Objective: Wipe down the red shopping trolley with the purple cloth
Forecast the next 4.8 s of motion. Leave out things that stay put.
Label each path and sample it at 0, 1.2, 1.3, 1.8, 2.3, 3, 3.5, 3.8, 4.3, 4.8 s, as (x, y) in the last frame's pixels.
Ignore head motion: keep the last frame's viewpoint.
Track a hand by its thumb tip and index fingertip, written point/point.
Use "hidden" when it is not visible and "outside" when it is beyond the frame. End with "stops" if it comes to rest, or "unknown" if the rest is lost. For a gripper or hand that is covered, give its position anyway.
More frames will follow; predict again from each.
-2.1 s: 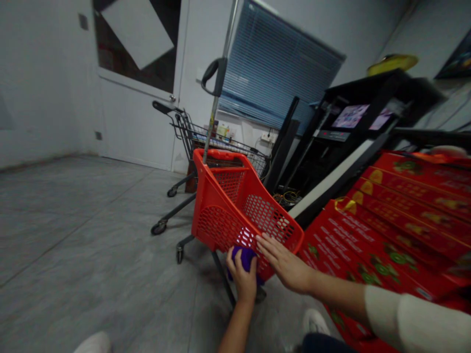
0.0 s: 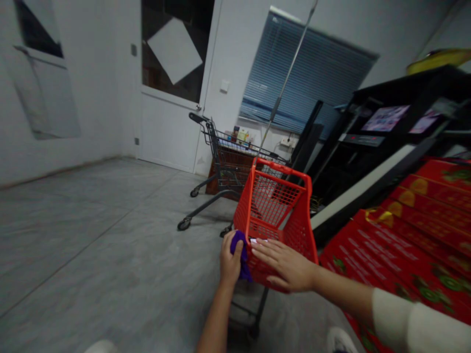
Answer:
purple cloth: (240, 251) (244, 255) (244, 256) (238, 255) (243, 252) (246, 251) (233, 243) (242, 252) (251, 245) (242, 244)
red shopping trolley: (274, 221) (277, 215) (278, 215) (269, 212) (268, 210) (270, 210) (272, 215) (279, 219) (293, 223) (299, 226)
left hand: (237, 240)/(236, 232) (248, 249)/(242, 241) (246, 248)/(240, 241) (238, 248)/(232, 241) (246, 245)/(240, 238) (253, 248)/(247, 241) (234, 236)/(229, 230) (249, 251)/(243, 242) (252, 241)/(247, 233) (246, 240)/(239, 232)
right hand: (268, 280)/(252, 250) (279, 277)/(262, 249) (277, 276)/(260, 248) (259, 268)/(241, 241) (274, 266)/(255, 238) (275, 265)/(261, 232) (255, 265)/(247, 230) (264, 268)/(253, 237) (263, 265)/(256, 232) (249, 250)/(246, 221)

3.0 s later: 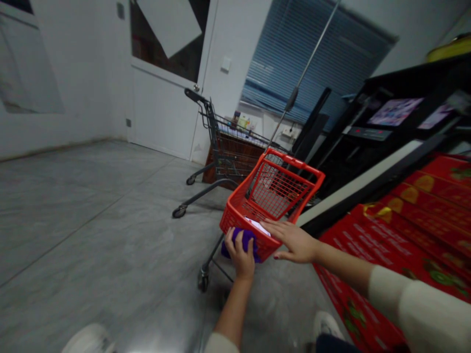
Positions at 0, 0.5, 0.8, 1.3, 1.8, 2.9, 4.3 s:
purple cloth: (242, 243) (229, 235) (239, 245) (248, 237) (238, 236) (244, 232) (280, 239)
red shopping trolley: (270, 202) (273, 207) (281, 212) (295, 217) (302, 220) (308, 230) (316, 234)
left hand: (250, 241)/(244, 232) (230, 228)/(226, 221) (246, 244)/(240, 234) (250, 234)/(244, 225) (243, 232)/(236, 224) (249, 223)/(240, 217) (294, 241)/(287, 231)
right hand: (273, 259)/(260, 225) (252, 259)/(246, 222) (262, 262)/(252, 230) (261, 259)/(255, 224) (247, 243)/(244, 213) (269, 233)/(267, 210) (320, 262)/(319, 232)

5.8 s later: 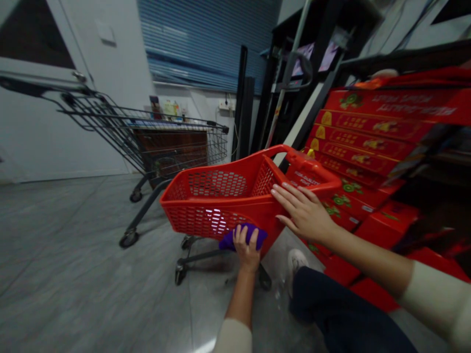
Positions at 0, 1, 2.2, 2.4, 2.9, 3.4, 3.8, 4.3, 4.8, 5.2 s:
purple cloth: (244, 236) (227, 205) (162, 241) (167, 254) (194, 263) (174, 266) (187, 260) (163, 263) (186, 257) (162, 262)
red shopping trolley: (241, 204) (244, 202) (251, 221) (258, 227) (277, 229) (266, 228) (258, 226) (257, 225) (258, 225) (254, 225)
left hand: (258, 238)/(254, 229) (247, 198)/(240, 189) (182, 215)/(175, 218) (188, 223)/(180, 228) (221, 230)/(206, 230) (192, 233)/(184, 238) (217, 223)/(198, 226) (188, 228)/(178, 233) (210, 224)/(197, 225) (189, 227)/(178, 232)
right hand: (276, 215)/(271, 190) (267, 213)/(265, 191) (264, 209)/(263, 204) (241, 214)/(238, 206) (248, 230)/(246, 232) (240, 230)/(240, 234) (232, 228)/(233, 231) stops

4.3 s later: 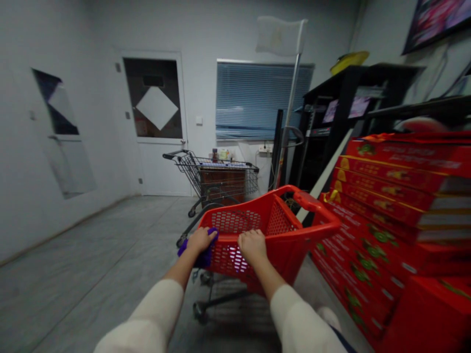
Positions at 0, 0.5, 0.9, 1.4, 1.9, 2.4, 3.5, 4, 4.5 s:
purple cloth: (199, 248) (211, 249) (199, 247) (207, 248) (209, 247) (201, 247) (201, 247) (219, 247) (203, 247)
left hand: (216, 231)/(210, 235) (228, 232)/(222, 232) (216, 231)/(211, 234) (223, 232)/(217, 233) (226, 232)/(219, 231) (217, 230)/(212, 234) (216, 230)/(211, 232) (238, 232)/(231, 231) (218, 231)/(212, 233)
right hand: (241, 236)/(243, 241) (241, 236)/(243, 241) (241, 235)/(242, 241) (243, 237)/(245, 241) (240, 235)/(242, 240) (242, 235)/(243, 240) (243, 238)/(242, 232) (249, 243)/(247, 235) (248, 243)/(245, 235)

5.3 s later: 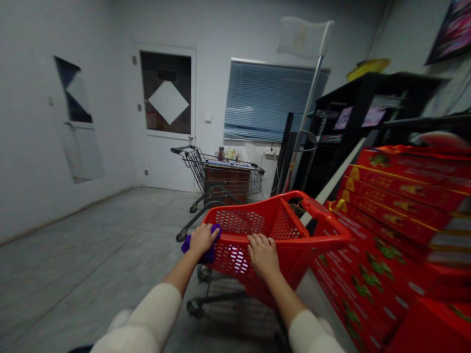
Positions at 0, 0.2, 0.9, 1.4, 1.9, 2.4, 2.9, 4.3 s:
purple cloth: (202, 243) (203, 244) (200, 242) (214, 243) (200, 242) (223, 243) (222, 244) (217, 242)
red shopping trolley: (267, 245) (265, 245) (262, 244) (259, 242) (249, 243) stops
left hand: (219, 229)/(213, 230) (223, 229)/(216, 229) (218, 228)/(212, 229) (234, 230)/(227, 230) (219, 228)/(212, 228) (241, 229)/(234, 229) (241, 229)/(234, 229) (236, 229)/(229, 229)
right hand: (249, 244)/(247, 236) (248, 243)/(246, 236) (245, 243)/(244, 235) (244, 244)/(243, 233) (255, 244)/(255, 232) (259, 241)/(260, 230) (267, 239)/(266, 232) (280, 234)/(278, 227)

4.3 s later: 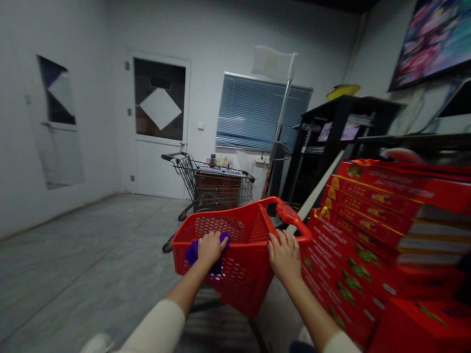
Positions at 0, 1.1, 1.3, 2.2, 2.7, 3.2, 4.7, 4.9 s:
purple cloth: (207, 252) (227, 250) (223, 251) (216, 251) (226, 247) (227, 243) (221, 238) (218, 237)
red shopping trolley: (237, 254) (234, 255) (235, 254) (229, 254) (220, 251) (213, 246) (221, 241) (225, 240)
left hand: (227, 238)/(219, 238) (244, 236)/(237, 235) (240, 236)/(233, 236) (235, 236)/(229, 236) (242, 232)/(237, 230) (246, 229)/(240, 227) (233, 224)/(231, 226) (227, 220)/(226, 224)
right hand: (269, 242)/(267, 234) (259, 243)/(258, 237) (274, 241)/(273, 234) (272, 242)/(272, 240) (260, 238)/(258, 230) (267, 233)/(262, 225) (260, 226)/(257, 220) (257, 226)/(254, 217)

